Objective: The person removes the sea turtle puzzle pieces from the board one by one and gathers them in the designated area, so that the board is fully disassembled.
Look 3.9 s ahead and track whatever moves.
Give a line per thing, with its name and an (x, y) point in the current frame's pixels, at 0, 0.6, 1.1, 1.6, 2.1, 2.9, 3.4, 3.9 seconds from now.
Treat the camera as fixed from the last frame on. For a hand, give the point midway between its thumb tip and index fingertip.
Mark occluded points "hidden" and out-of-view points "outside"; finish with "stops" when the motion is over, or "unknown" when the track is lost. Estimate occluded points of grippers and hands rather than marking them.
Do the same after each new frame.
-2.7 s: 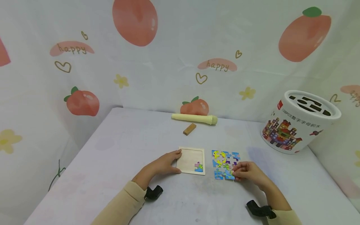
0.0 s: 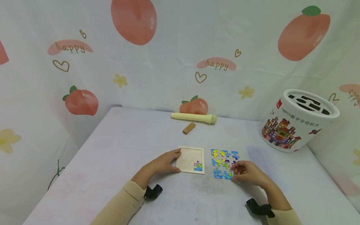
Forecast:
pink, green and blue corner puzzle piece: (198, 166) (198, 166) (198, 166) (198, 167) (198, 166) (216, 167) (234, 170) (242, 174)
right hand: (230, 175) (211, 166) (197, 164) (196, 165) (197, 163) (216, 163) (233, 166) (242, 170)

